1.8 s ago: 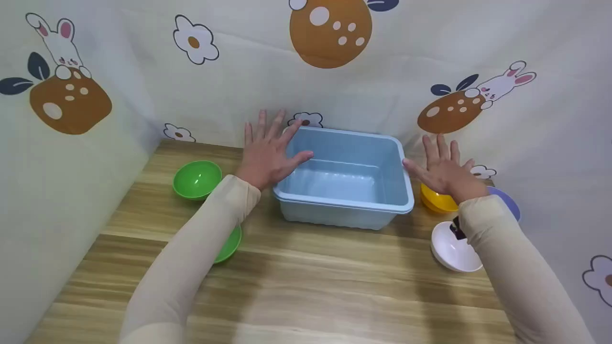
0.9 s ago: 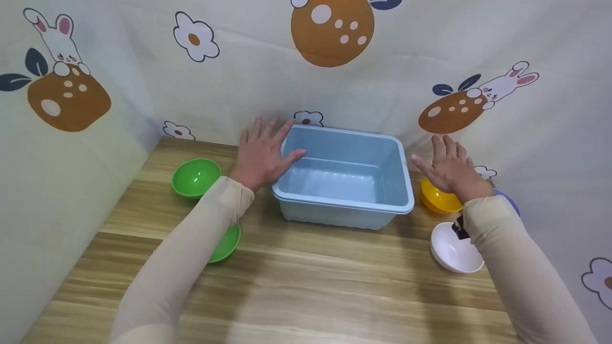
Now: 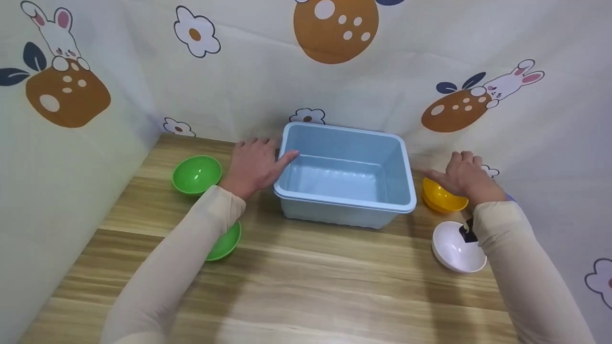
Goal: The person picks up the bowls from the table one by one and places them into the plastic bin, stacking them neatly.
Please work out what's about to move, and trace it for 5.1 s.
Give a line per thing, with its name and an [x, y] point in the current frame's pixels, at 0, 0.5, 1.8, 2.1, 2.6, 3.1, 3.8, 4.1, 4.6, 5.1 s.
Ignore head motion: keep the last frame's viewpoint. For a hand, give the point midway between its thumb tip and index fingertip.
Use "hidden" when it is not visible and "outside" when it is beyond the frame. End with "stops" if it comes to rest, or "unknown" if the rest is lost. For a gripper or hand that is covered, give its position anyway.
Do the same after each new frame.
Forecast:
yellow bowl: [445, 195] [445, 195] [445, 195] [445, 195] [440, 192] [440, 190] [440, 188] [440, 185] [443, 173] [444, 163]
left hand: [285, 148] [279, 155] stops
right hand: [433, 166] [439, 177] [435, 189] stops

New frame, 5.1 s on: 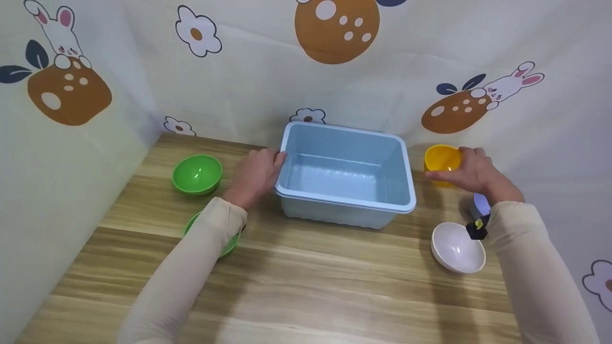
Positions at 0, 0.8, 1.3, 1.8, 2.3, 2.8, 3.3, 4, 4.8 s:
yellow bowl: [444, 164] [437, 147] [429, 142] [415, 141] [402, 139] [388, 140] [382, 139] [366, 134] [346, 146]
right hand: [436, 166] [424, 147] [412, 145] [405, 143] [393, 142] [378, 143] [371, 145] [358, 138] [338, 150]

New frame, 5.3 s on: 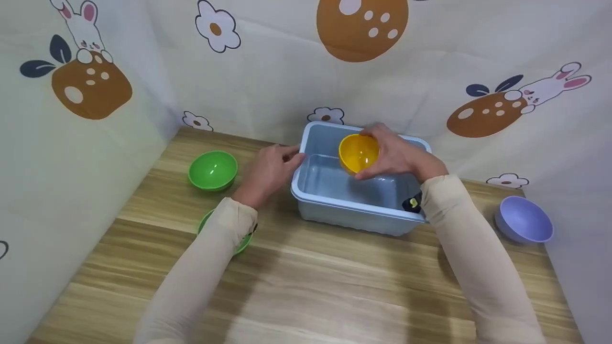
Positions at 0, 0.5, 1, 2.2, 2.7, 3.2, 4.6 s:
yellow bowl: [360, 154] [356, 161] [356, 167] [358, 180] [361, 180] stops
right hand: [352, 158] [350, 165] [350, 172] [354, 184] [358, 184] [357, 178] [377, 135]

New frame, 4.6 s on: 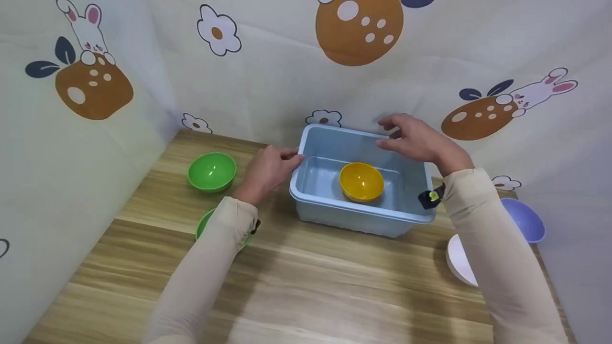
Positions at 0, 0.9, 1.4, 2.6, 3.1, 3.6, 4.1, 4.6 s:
right hand: [373, 137] [405, 142] [427, 158] [453, 198] [460, 217] [461, 236] [461, 253] [459, 258]

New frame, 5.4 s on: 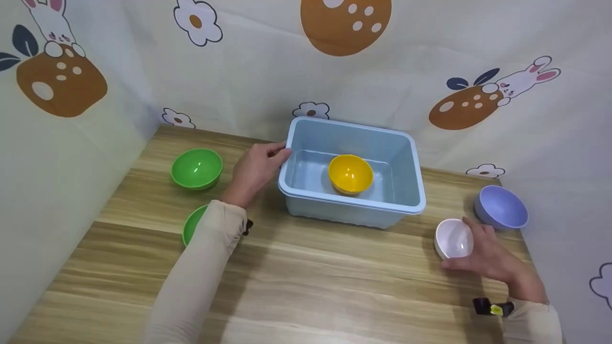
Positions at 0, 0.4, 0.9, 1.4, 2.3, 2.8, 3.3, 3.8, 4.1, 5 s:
white bowl: [455, 241] [456, 236] [461, 220] [469, 203] [478, 168] [472, 146] [451, 139] [424, 140] [406, 142] [373, 140]
right hand: [450, 243] [449, 238] [455, 221] [460, 204] [468, 168] [463, 150] [442, 143] [417, 144] [400, 146] [367, 146]

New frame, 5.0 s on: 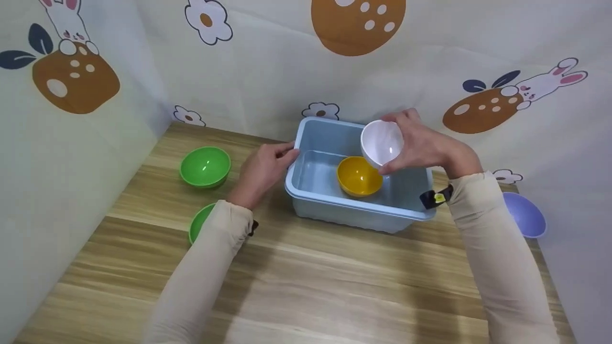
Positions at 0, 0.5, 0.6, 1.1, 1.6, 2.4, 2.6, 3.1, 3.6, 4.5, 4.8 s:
white bowl: [382, 143] [373, 147] [372, 148] [367, 151] [367, 152] [360, 164] [359, 165] [356, 171] stops
right hand: [377, 149] [367, 152] [366, 153] [362, 157] [360, 159] [354, 169] [353, 170] [351, 175] stops

